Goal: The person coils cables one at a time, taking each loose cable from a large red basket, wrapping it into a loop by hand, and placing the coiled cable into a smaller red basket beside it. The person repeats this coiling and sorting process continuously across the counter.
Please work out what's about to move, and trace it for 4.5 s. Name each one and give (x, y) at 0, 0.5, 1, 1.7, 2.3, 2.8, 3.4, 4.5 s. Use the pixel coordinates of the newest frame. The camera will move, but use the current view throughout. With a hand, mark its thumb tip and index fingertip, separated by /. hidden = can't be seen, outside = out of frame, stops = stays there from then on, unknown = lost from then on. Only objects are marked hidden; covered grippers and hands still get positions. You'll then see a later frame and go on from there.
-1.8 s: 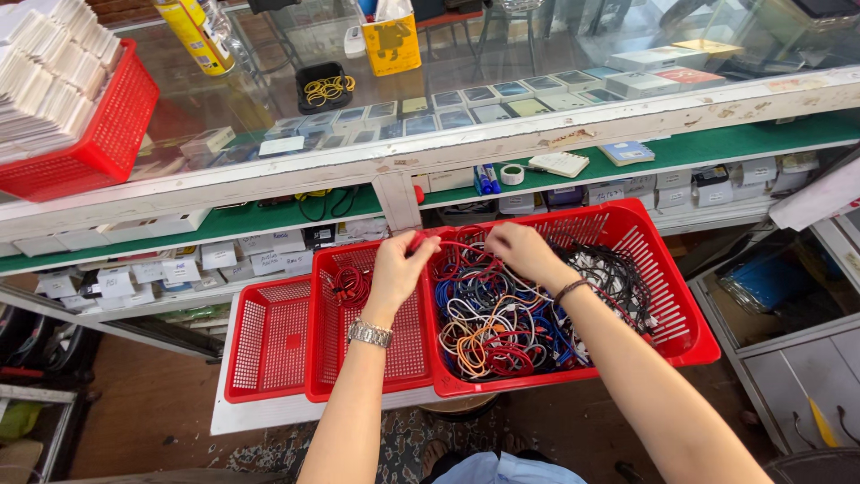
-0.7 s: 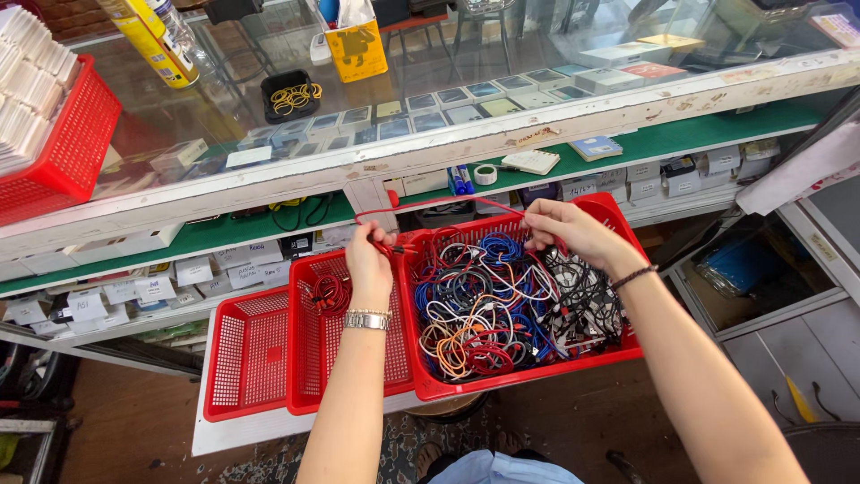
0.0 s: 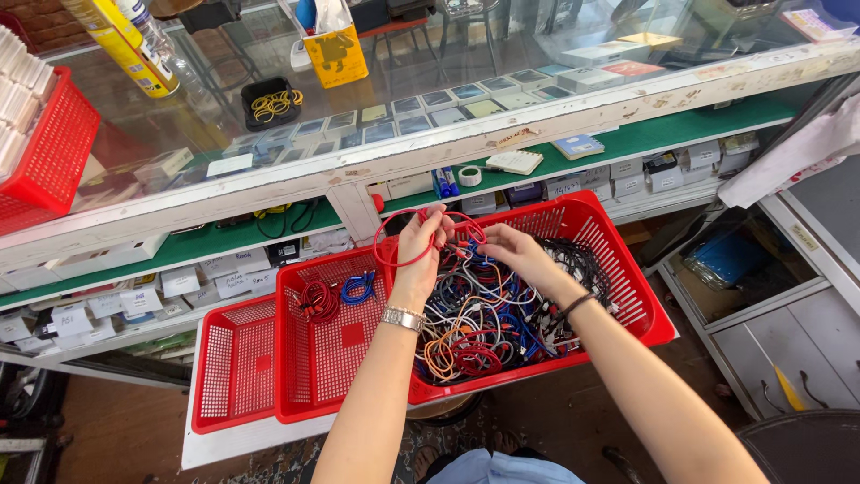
red cable: (417, 231) (399, 241) (393, 256) (351, 229) (403, 219) (398, 227) (368, 265) (318, 318)
left hand: (437, 213)/(445, 209) (417, 223)/(421, 220) (392, 233)/(384, 242) (334, 203)/(349, 202) (416, 207)/(429, 220) (367, 208)/(380, 215) (357, 241)/(359, 268) (323, 320)/(315, 311)
right hand: (484, 243)/(477, 235) (566, 171)/(557, 186) (429, 285)/(421, 267) (413, 305)/(413, 322) (454, 278)/(449, 290) (446, 284)/(441, 280) (427, 237)/(423, 239) (341, 316)/(339, 312)

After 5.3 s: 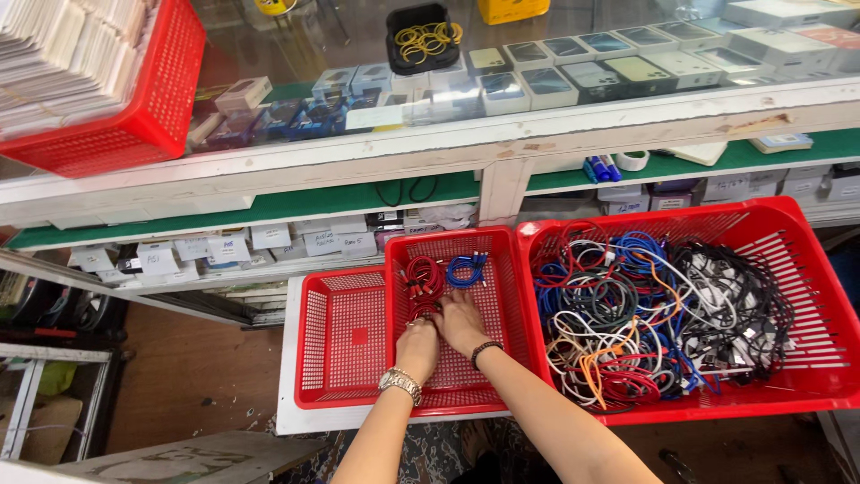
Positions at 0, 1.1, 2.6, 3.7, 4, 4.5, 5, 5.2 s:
red cable: (426, 313) (432, 331) stops
red cable: (583, 251) (602, 209) (556, 250) (581, 250) (563, 240) (617, 228) (556, 220) (579, 244)
left hand: (427, 338)/(431, 328) (573, 214)/(577, 211) (565, 202)/(582, 208) (587, 201)/(600, 214) (574, 261)/(561, 231) (583, 251)/(572, 277) (541, 176)/(559, 181) (571, 220)/(566, 243)
right hand: (432, 315)/(442, 297) (670, 173)/(654, 171) (575, 291)/(560, 300) (598, 296)/(578, 306) (664, 296)/(662, 304) (746, 205)/(727, 201) (613, 316)/(599, 315) (639, 290)/(616, 294)

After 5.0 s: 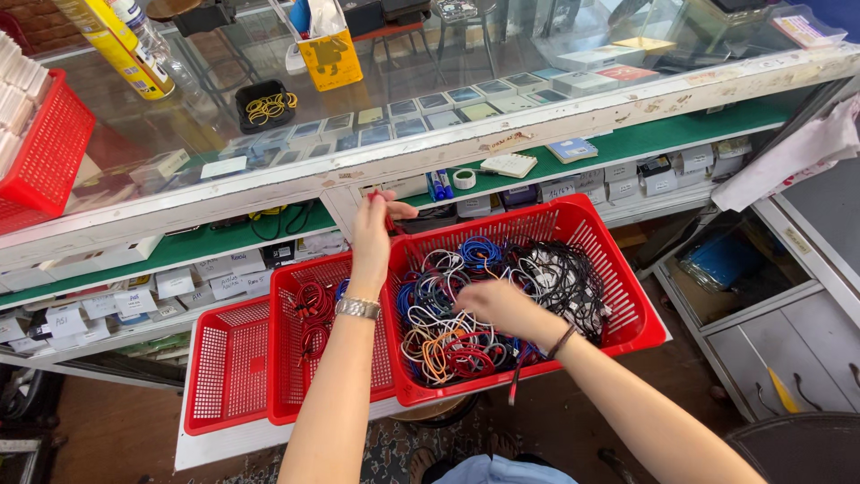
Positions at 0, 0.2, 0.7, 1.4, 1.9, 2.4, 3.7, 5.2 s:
red cable: (399, 231) (420, 248) (420, 238) (443, 258) (449, 259) (459, 258) (340, 316) (310, 373)
white cable: (442, 265) (442, 265) (442, 265) (442, 265) (442, 265) (442, 265) (442, 265) (455, 252)
left hand: (378, 197)/(397, 200) (418, 231)/(423, 251) (406, 216)/(421, 223) (432, 241)/(440, 250) (438, 256)/(445, 251) (455, 267)/(451, 254) (348, 310)/(340, 301) (450, 255)/(460, 236)
right hand: (459, 304)/(454, 306) (454, 275)/(447, 282) (432, 301)/(421, 316) (455, 245)/(446, 230) (479, 245)/(477, 239) (485, 230)/(483, 221) (350, 307)/(341, 296) (465, 251)/(467, 259)

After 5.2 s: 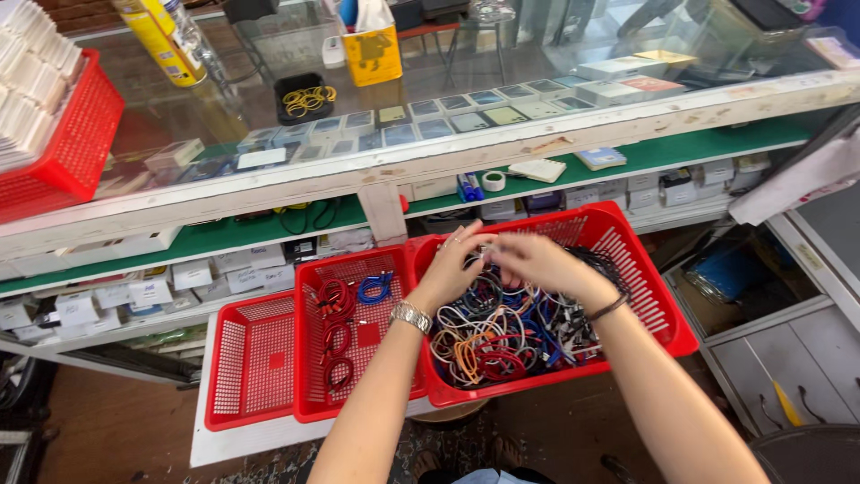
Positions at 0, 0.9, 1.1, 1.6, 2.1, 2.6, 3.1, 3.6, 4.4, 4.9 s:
white cable: (481, 255) (491, 224) (482, 215) (442, 230) (479, 225) (454, 249) (446, 235) (455, 245) (471, 263) (474, 256)
left hand: (479, 259)/(490, 239) (457, 255)/(460, 272) (425, 250)/(449, 269) (399, 207)/(416, 198) (453, 242)/(467, 263) (457, 249)/(455, 267) (456, 199)/(468, 213) (437, 221)/(453, 241) (446, 236)/(455, 258) (451, 239)/(462, 257)
right hand: (496, 255)/(496, 263) (543, 203)/(533, 209) (549, 171)/(546, 168) (483, 258)/(489, 259) (525, 189)/(522, 188) (507, 255)/(500, 266) (464, 305)/(457, 316) (503, 251)/(495, 253) (506, 259)/(486, 251) (502, 231)/(487, 232)

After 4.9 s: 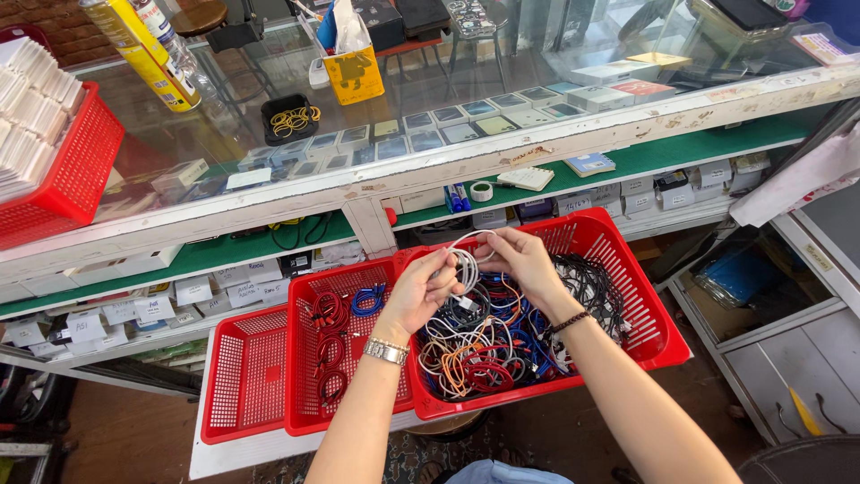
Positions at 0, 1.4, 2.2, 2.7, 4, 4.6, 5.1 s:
white cable: (462, 266) (418, 254) (446, 250) (426, 259) (356, 378) (368, 388) (368, 388)
left hand: (439, 250)/(449, 267) (400, 236)/(412, 252) (438, 257)/(445, 261) (418, 264)/(425, 266) (344, 369)/(343, 363) (358, 355)/(357, 357) (434, 279)/(433, 272)
right hand: (491, 240)/(477, 241) (475, 304)/(460, 293) (469, 253)/(461, 247) (459, 279)/(446, 252) (369, 369)/(360, 358) (369, 296)/(363, 293) (467, 280)/(463, 270)

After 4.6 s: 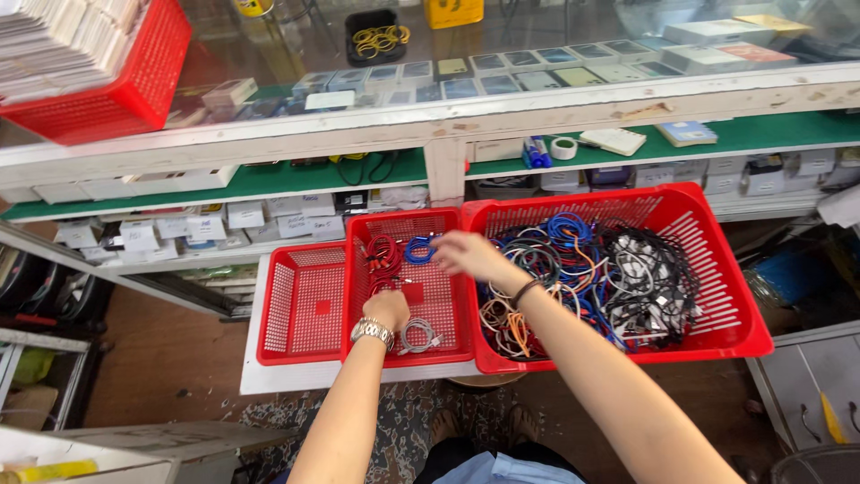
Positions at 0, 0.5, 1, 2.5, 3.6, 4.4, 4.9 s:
dark gray cable: (533, 263) (519, 264) (563, 208) (540, 194) (524, 199) (521, 212) (522, 234)
left hand: (403, 303)/(400, 304) (496, 237)/(495, 230) (521, 213)/(521, 206) (497, 214)/(500, 236) (498, 219)/(505, 243) (515, 198)/(531, 228) (536, 230)/(535, 259)
right hand: (432, 245)/(423, 242) (532, 243)/(527, 232) (607, 186)/(595, 194) (685, 121)/(666, 135) (575, 163)/(566, 164) (574, 185)/(564, 184) (585, 193)/(574, 199)

